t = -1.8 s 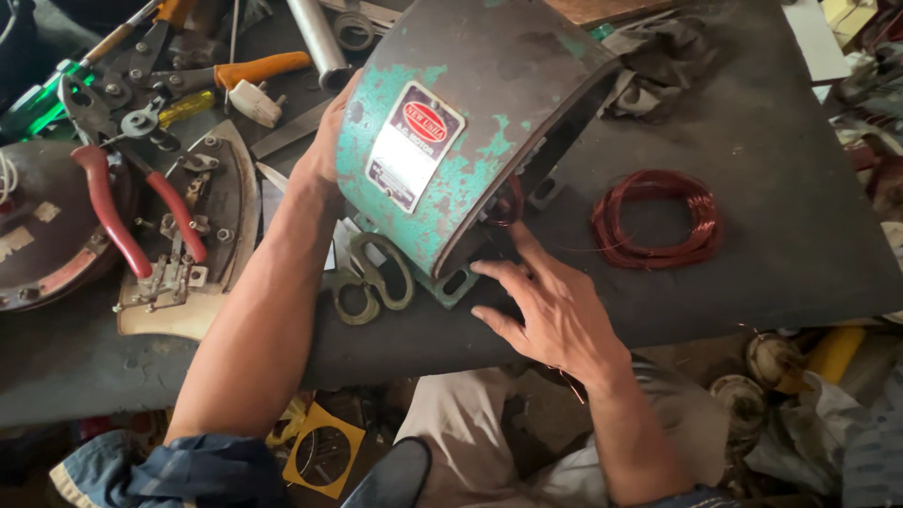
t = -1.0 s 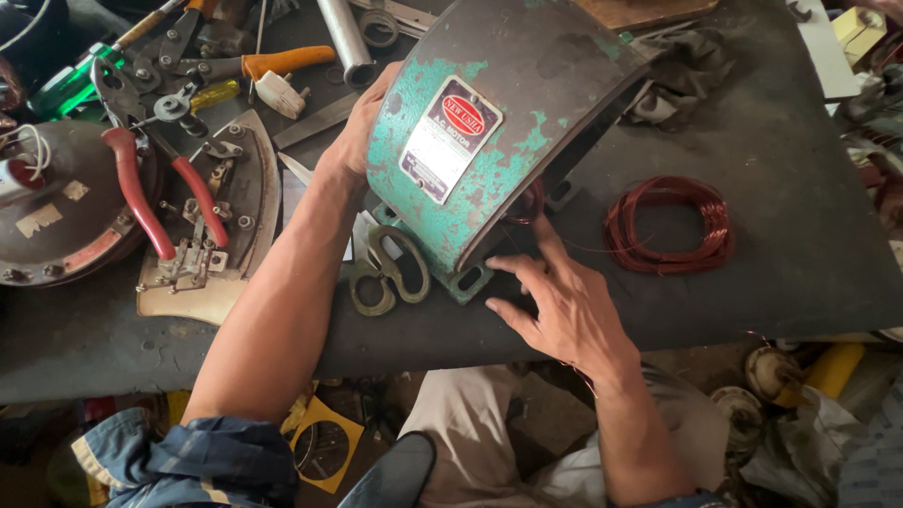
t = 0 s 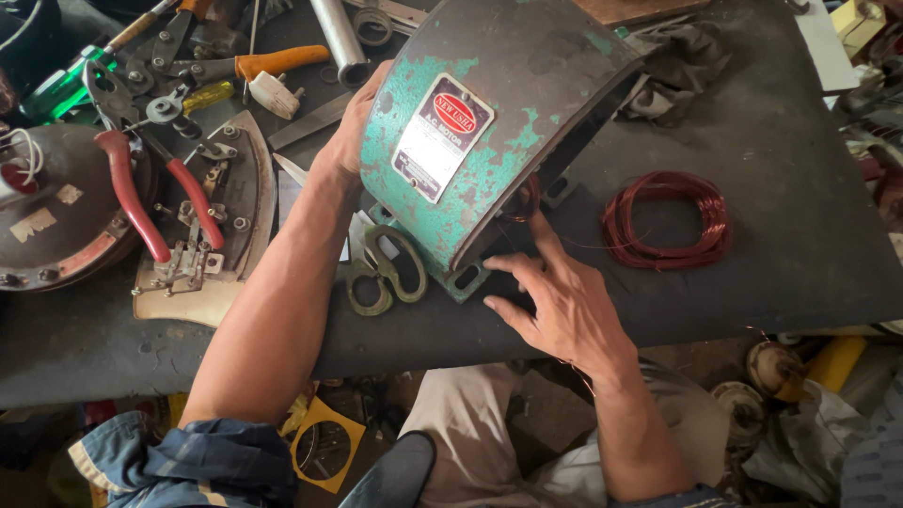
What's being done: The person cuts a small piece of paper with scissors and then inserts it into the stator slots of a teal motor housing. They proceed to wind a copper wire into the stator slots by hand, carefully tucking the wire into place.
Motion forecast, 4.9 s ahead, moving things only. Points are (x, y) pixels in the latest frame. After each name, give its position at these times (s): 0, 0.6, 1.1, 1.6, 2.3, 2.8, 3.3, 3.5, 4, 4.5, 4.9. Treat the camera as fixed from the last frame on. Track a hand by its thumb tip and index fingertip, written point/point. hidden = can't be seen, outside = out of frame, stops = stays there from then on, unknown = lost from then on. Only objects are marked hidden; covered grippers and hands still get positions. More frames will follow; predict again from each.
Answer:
copper wire coil with loose tail: (525, 200) (525, 196) (524, 188) (519, 190) (513, 186) (507, 181) (503, 184) (512, 187) stops
left hand: (411, 87)/(428, 68) (419, 116)/(435, 101) (428, 108)/(450, 93) (401, 114)/(416, 101) (394, 133)/(406, 101) (390, 152)/(403, 100) (389, 153)/(404, 109) (393, 157)/(410, 109) (401, 123)/(414, 107) (397, 119)/(407, 105) (392, 119)/(404, 106)
right hand: (488, 301)/(496, 265) (491, 302)/(497, 264) (558, 203)/(558, 141) (552, 216)/(550, 156) (533, 231)/(528, 167) (489, 260)/(487, 211) (543, 229)/(533, 187) (557, 205)/(545, 162) (520, 232)/(536, 148) (500, 224)/(535, 146) (523, 223)/(530, 153)

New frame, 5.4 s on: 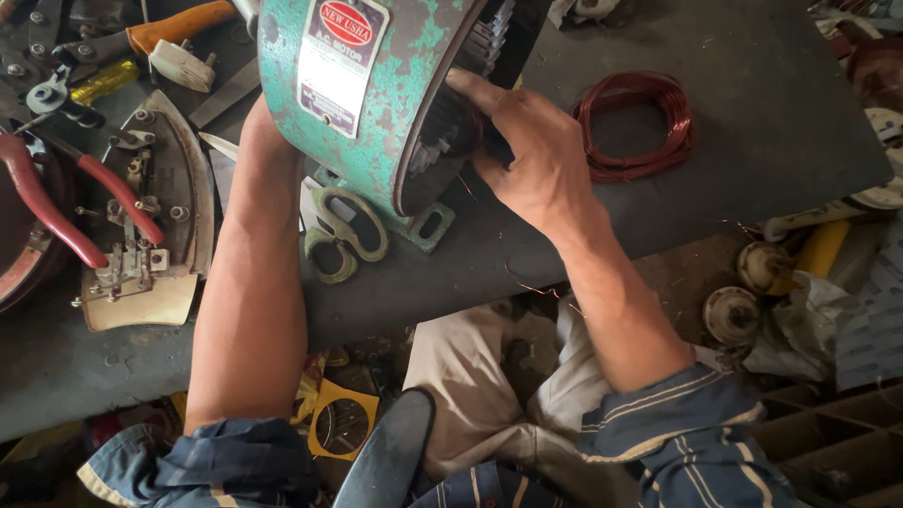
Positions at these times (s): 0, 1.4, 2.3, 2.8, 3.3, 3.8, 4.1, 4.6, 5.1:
left hand: (331, 69)/(343, 53) (333, 71)/(342, 52) (348, 81)/(350, 55) (357, 73)/(359, 44) (374, 60)/(364, 8) (367, 67)/(364, 28) (356, 69)/(361, 37) (341, 80)/(347, 55) (342, 81)/(348, 56)
right hand: (478, 151)/(460, 74) (471, 135)/(491, 109) (484, 148)/(486, 86) (482, 150)/(491, 69) (499, 151)/(517, 62) (501, 158)/(515, 71) (507, 163)/(516, 76) (508, 169)/(510, 79) (501, 176)/(505, 80)

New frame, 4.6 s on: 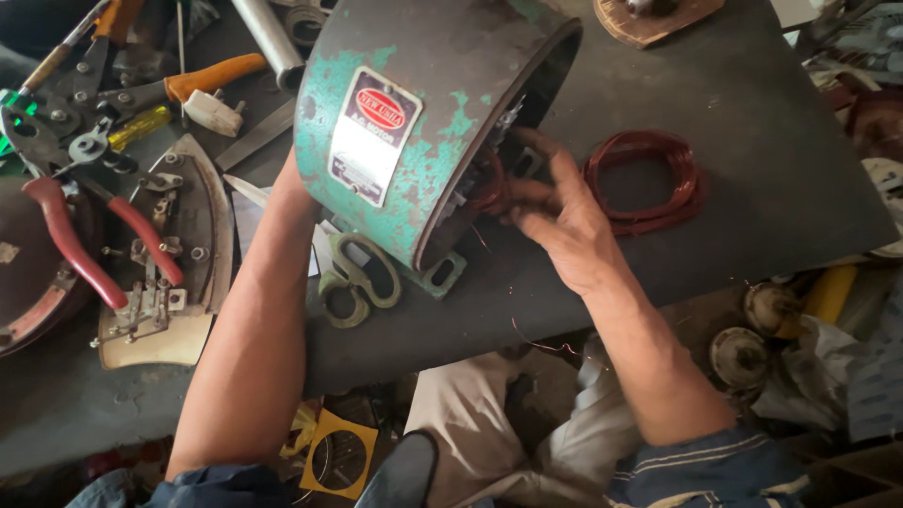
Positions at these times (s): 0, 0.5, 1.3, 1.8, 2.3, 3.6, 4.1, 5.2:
copper wire coil with loose tail: (490, 183) (482, 185) (468, 211) (461, 212) (474, 193) (465, 177) (465, 174) (490, 149)
left hand: (360, 124)/(367, 101) (360, 125)/(367, 102) (311, 152)/(317, 131) (288, 151)/(293, 129) (327, 142)/(335, 123) (341, 123)/(348, 102) (346, 136)/(350, 104) (348, 104)/(356, 80)
right hand: (519, 219)/(523, 133) (512, 225)/(518, 134) (502, 239)/(511, 151) (496, 246)/(506, 153) (487, 227)/(502, 146) (483, 242)/(470, 165) (517, 222)/(485, 175) (471, 159)/(491, 119)

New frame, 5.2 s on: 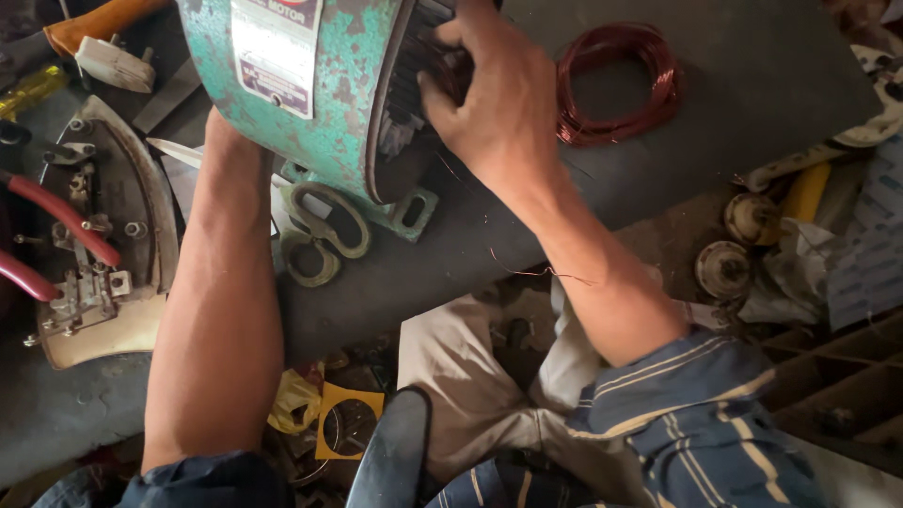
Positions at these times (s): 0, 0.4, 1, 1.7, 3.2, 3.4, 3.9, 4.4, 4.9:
copper wire coil with loose tail: (449, 73) (440, 73) hidden hidden (449, 83) (453, 81) (463, 75) (474, 69) (465, 94)
left hand: (283, 47)/(287, 17) (296, 48)/(299, 20) (278, 38)/(285, 12) (280, 14)/outside (343, 21)/outside (342, 11)/(334, 10) (351, 21)/outside (354, 13)/outside (349, 19)/outside
right hand: (426, 78)/(441, 22) (429, 70)/outside (417, 65)/outside (420, 62)/outside (425, 75)/outside (428, 70)/outside (444, 76)/outside (452, 65)/(471, 13) (488, 121)/(485, 22)

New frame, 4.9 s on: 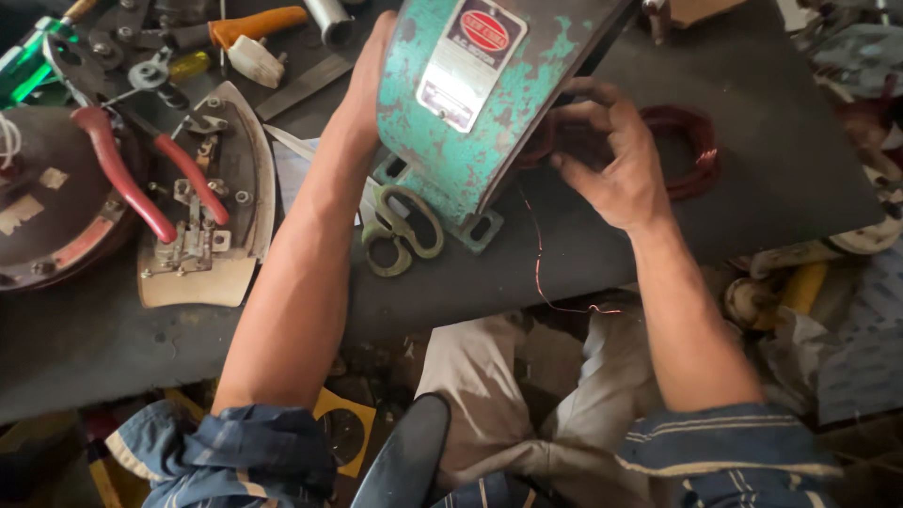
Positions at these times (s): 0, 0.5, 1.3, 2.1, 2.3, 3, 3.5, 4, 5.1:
copper wire coil with loose tail: (538, 143) (532, 147) (528, 152) (521, 139) (527, 143) (532, 146) (529, 147) (531, 148) (519, 143)
left hand: (439, 64)/(426, 37) (427, 70)/(418, 31) (427, 79)/(418, 18) (406, 90)/(418, 74) (409, 87)/(422, 69) (417, 84)/(431, 68) (419, 92)/(432, 80) (418, 85)/(429, 72) (393, 85)/(402, 66)
right hand: (551, 168)/(569, 89) (537, 173)/(540, 113) (529, 177)/(531, 125) (532, 126)/(552, 71) (560, 134)/(566, 64) (551, 158)/(567, 70) (554, 148)/(572, 71) (551, 145)/(569, 75) (537, 133)/(539, 93)

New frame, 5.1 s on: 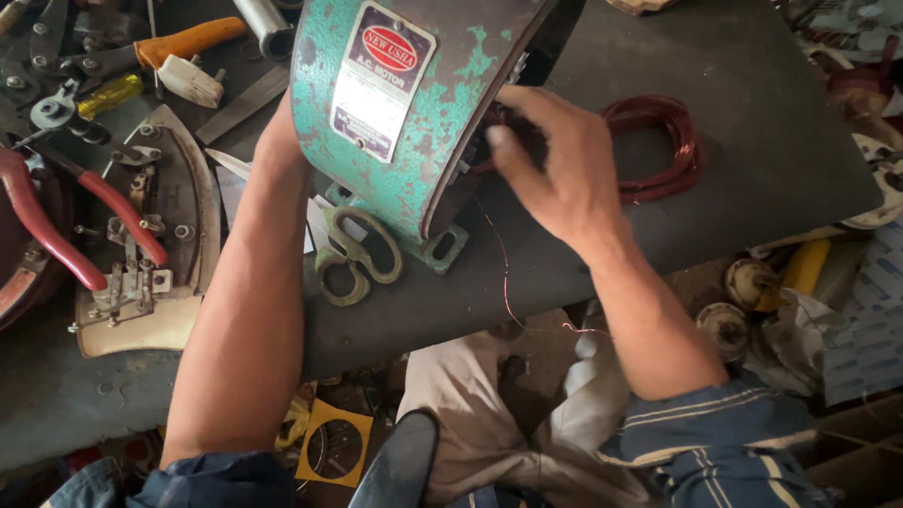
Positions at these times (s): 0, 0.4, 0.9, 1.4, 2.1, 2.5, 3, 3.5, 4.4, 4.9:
left hand: (353, 88)/(362, 67) (357, 90)/(369, 74) (354, 89)/(364, 74) (351, 85)/(360, 73) (366, 92)/(372, 70) (372, 85)/(364, 32) (371, 87)/(367, 49) (358, 87)/(364, 58) (357, 84)/(368, 63) (365, 89)/(382, 74)
right hand: (497, 138)/(496, 94) (475, 136)/(481, 99) (475, 134)/(478, 105) (473, 134)/(477, 104) (504, 148)/(506, 122) (514, 162)/(502, 133) (513, 160)/(508, 139) (480, 123)/(485, 93) (462, 123)/(469, 81) (484, 126)/(488, 88)

